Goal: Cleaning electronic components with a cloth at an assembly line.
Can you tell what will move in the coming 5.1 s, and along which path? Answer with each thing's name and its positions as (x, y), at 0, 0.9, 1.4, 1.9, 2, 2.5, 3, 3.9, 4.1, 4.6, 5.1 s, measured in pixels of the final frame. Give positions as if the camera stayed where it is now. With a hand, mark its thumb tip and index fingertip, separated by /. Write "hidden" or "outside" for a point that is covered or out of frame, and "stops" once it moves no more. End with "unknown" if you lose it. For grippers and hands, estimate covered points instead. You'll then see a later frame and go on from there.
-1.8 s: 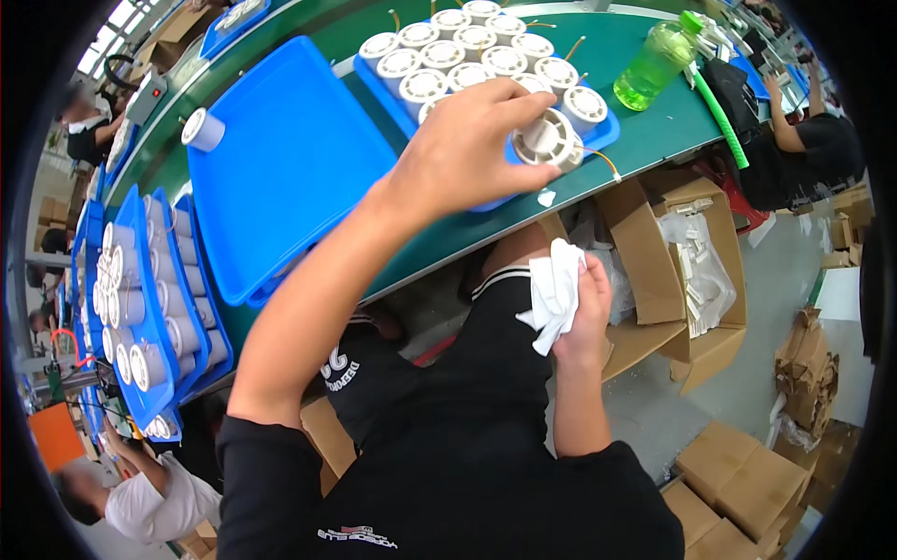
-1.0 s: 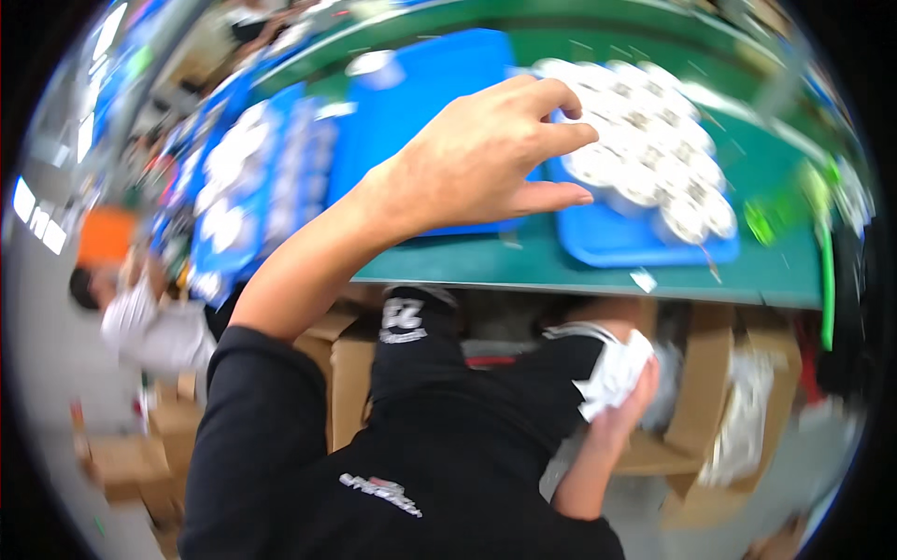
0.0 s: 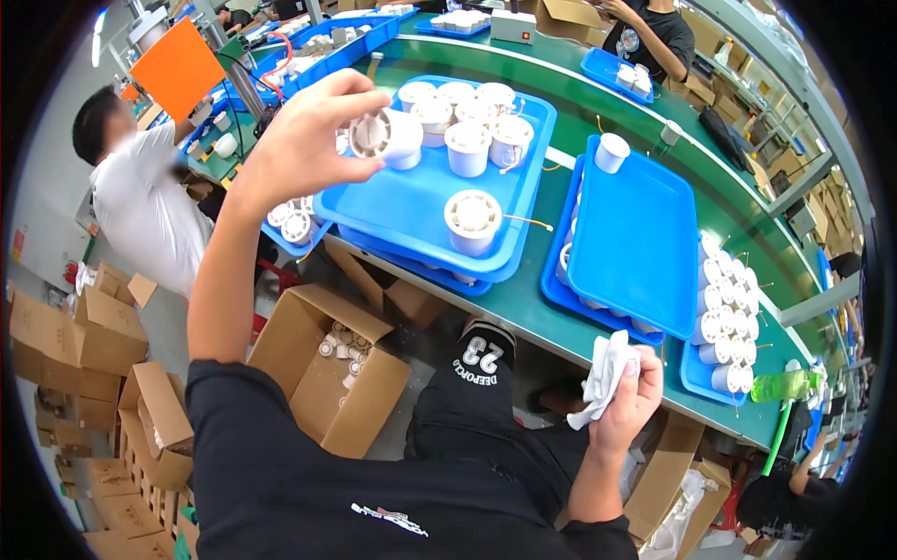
white cleaning cloth: (604, 375) (615, 374) (676, 382) (672, 385) (671, 385) (650, 359) (661, 361) (680, 407) (678, 408) (682, 409) (678, 400)
white cylindrical component with wire: (385, 137) (593, 384) (653, 391) (636, 387) (633, 387) (624, 382) (640, 374) (649, 365) (650, 360) (651, 363) (655, 371)
left hand: (370, 155)/(386, 102) (577, 382)/(615, 364) (634, 398)/(666, 370) (629, 414)/(641, 360) (628, 418)/(636, 357) (623, 383)/(627, 371) (630, 359)/(639, 360) (640, 386)/(638, 352) (636, 384)/(634, 343) (631, 358)/(641, 356) (636, 365)/(646, 367)
right hand: (629, 362)/(630, 357) (612, 397)/(631, 349) (670, 405)/(688, 363) (659, 409)/(657, 369) (654, 407)/(657, 366) (647, 387)/(652, 363) (671, 372)/(665, 350) (681, 420)/(682, 409) (679, 421)/(678, 414) (676, 417)/(676, 425) (649, 407)/(667, 411)

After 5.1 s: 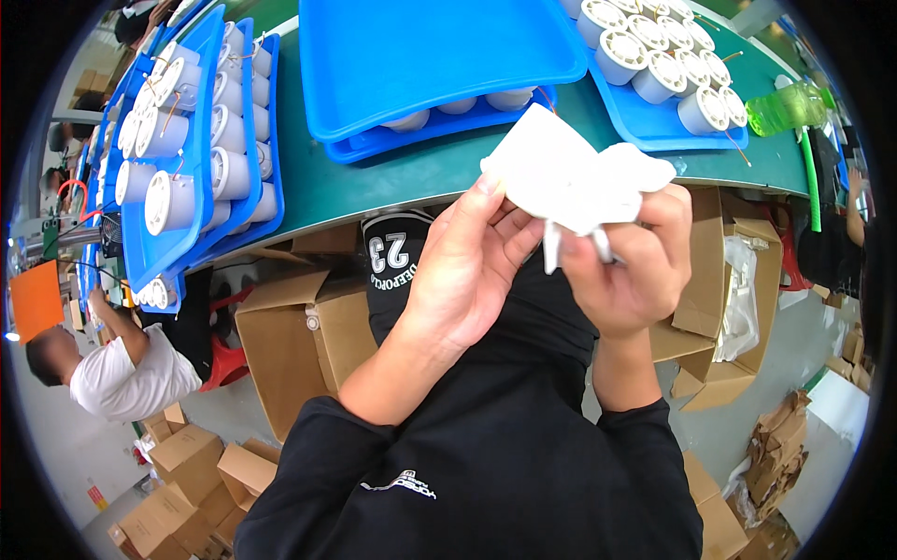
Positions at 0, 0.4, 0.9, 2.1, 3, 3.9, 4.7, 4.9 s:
white cleaning cloth: (610, 189) (632, 127) (662, 160) (651, 144) (707, 249) (698, 245) (542, 201) (495, 212)
white cylindrical component with wire: (535, 160) (527, 162) (528, 158) (511, 156) (699, 130) (679, 111) stops
left hand: (481, 174)/(527, 160) (472, 176)/(516, 159) (450, 162)/(520, 169) (448, 166)/(547, 169) (667, 144)/(712, 105) (643, 98)/(665, 44) (150, 242)/(128, 214) (143, 252)/(125, 217)
right hand: (561, 224)/(596, 218) (594, 149)/(627, 160) (634, 162)/(659, 181) (620, 145)/(649, 166) (706, 247)/(706, 265) (699, 245)/(697, 259) (554, 214)/(566, 229) (498, 231)/(521, 247)

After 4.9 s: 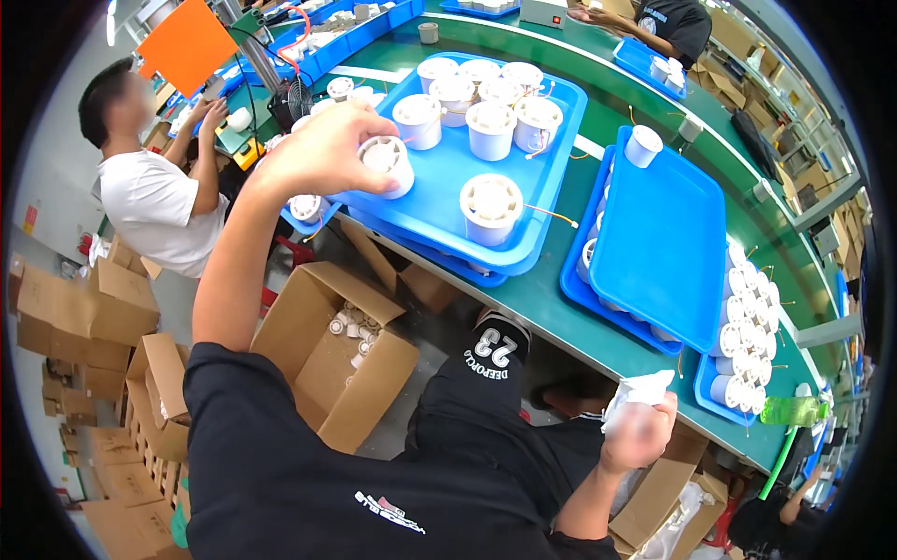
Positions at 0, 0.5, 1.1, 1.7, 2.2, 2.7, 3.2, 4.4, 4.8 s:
white cleaning cloth: (638, 395) (571, 384) (615, 449) (675, 408) (668, 427) (707, 426) (697, 437) (693, 448) (691, 446)
white cylindrical component with wire: (387, 165) (556, 399) (650, 400) (673, 400) (681, 402) (684, 393) (683, 378) (683, 432) (675, 436)
left hand: (382, 178)/(388, 129) (512, 420)/(571, 391) (617, 417)/(661, 381) (634, 418)/(661, 378) (658, 430)/(676, 377) (664, 403)/(667, 378) (655, 355)/(666, 379) (650, 433)/(667, 445) (646, 439)/(657, 457)
right hand: (635, 406)/(635, 419) (557, 422)/(583, 417) (641, 419)/(632, 400) (641, 418)/(665, 424) (657, 421)/(667, 424) (715, 442)/(712, 438) (709, 450)/(712, 445) (702, 460)/(706, 457) (702, 457)/(702, 454)

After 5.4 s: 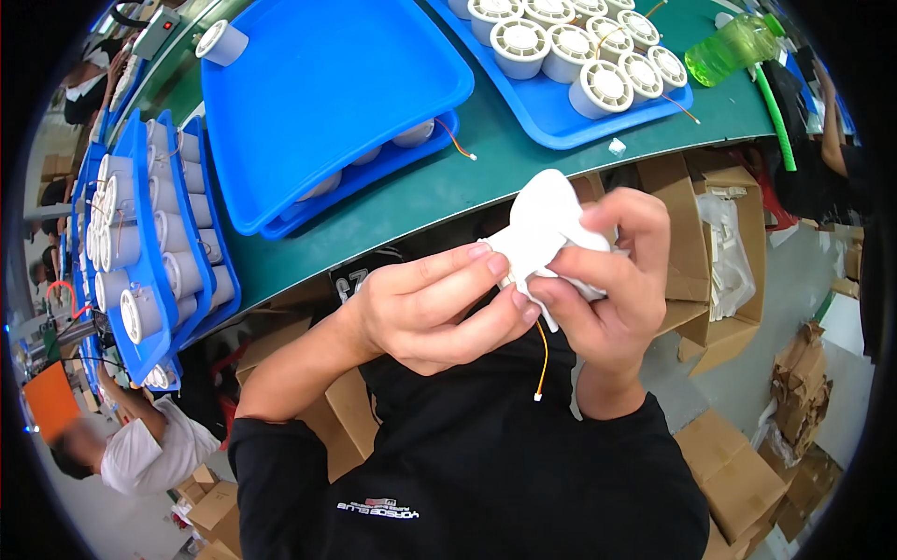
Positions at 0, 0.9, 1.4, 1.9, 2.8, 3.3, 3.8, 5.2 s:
white cleaning cloth: (552, 224) (623, 206) (627, 209) (566, 221) (666, 227) (641, 222) (490, 257) (454, 370)
white cylindrical component with wire: (516, 260) (525, 264) (536, 276) (519, 228) (554, 90) (561, 98) stops
white cylindrical component with wire: (111, 288) (111, 288) (111, 288) (111, 288) (111, 288) (111, 288) (110, 294) (432, 376)
left hand: (516, 297)/(524, 296) (508, 313)/(493, 312) (507, 313)/(510, 319) (486, 270)/(504, 270) (558, 119)/(548, 59) (416, 124)/(367, 64) (101, 286)/(89, 276) (417, 429)/(405, 377)
right hand: (535, 279)/(559, 252) (625, 210)/(654, 198) (630, 213)/(659, 204) (549, 267)/(566, 247) (664, 221)/(674, 213) (646, 211)/(649, 203) (491, 250)/(495, 234) (434, 339)/(423, 350)

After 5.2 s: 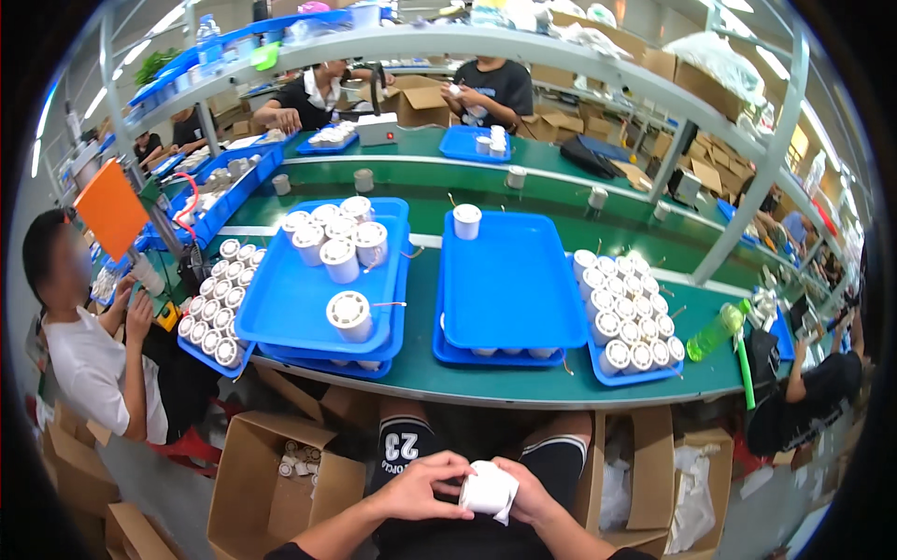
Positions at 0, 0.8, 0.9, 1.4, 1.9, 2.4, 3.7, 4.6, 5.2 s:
white cleaning cloth: (496, 493) (491, 444) (498, 442) (493, 437) (517, 399) (493, 427) (491, 406) (507, 439) (502, 430)
white cylindrical component with wire: (479, 491) (476, 441) (482, 437) (480, 431) (502, 413) (467, 418) (489, 426) (504, 455) (494, 396)
left hand: (469, 512)/(479, 474) (482, 452)/(476, 420) (482, 451)/(477, 419) (474, 441)/(474, 415) (495, 442)/(480, 403) (462, 437)/(455, 405) (488, 443)/(472, 410) (492, 478)/(489, 443) (491, 422)/(474, 395)
right hand: (493, 468)/(481, 473) (485, 450)/(488, 423) (488, 448)/(491, 420) (478, 447)/(484, 414) (525, 409)/(503, 393) (505, 425)/(501, 402) (492, 447)/(481, 427) (512, 433)/(497, 439) (508, 445)/(504, 420)

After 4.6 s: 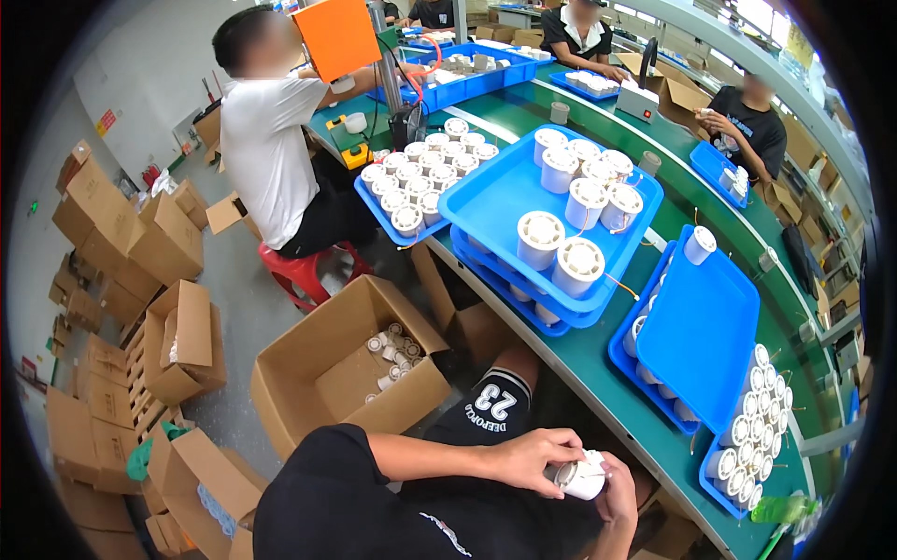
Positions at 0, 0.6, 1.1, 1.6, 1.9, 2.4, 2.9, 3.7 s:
white cleaning cloth: (594, 465) (606, 458) (632, 432) (603, 444) (594, 445) (616, 440) (625, 436) (661, 428)
white cylindrical component with wire: (579, 476) (625, 419) (610, 417) (617, 416) (611, 422) (612, 426) (620, 422) (611, 439)
left hand: (560, 492)/(585, 460) (605, 445)/(613, 412) (590, 434)/(598, 395) (595, 436)/(608, 397) (590, 434)/(605, 400) (593, 442)/(610, 406) (602, 442)/(620, 413) (595, 451)/(610, 419)
right hand: (603, 463)/(588, 458) (601, 475)/(615, 450) (596, 458)/(612, 432) (600, 450)/(608, 436) (594, 449)/(601, 432) (613, 445)/(629, 416) (617, 443)/(654, 399) (657, 435)/(686, 417)

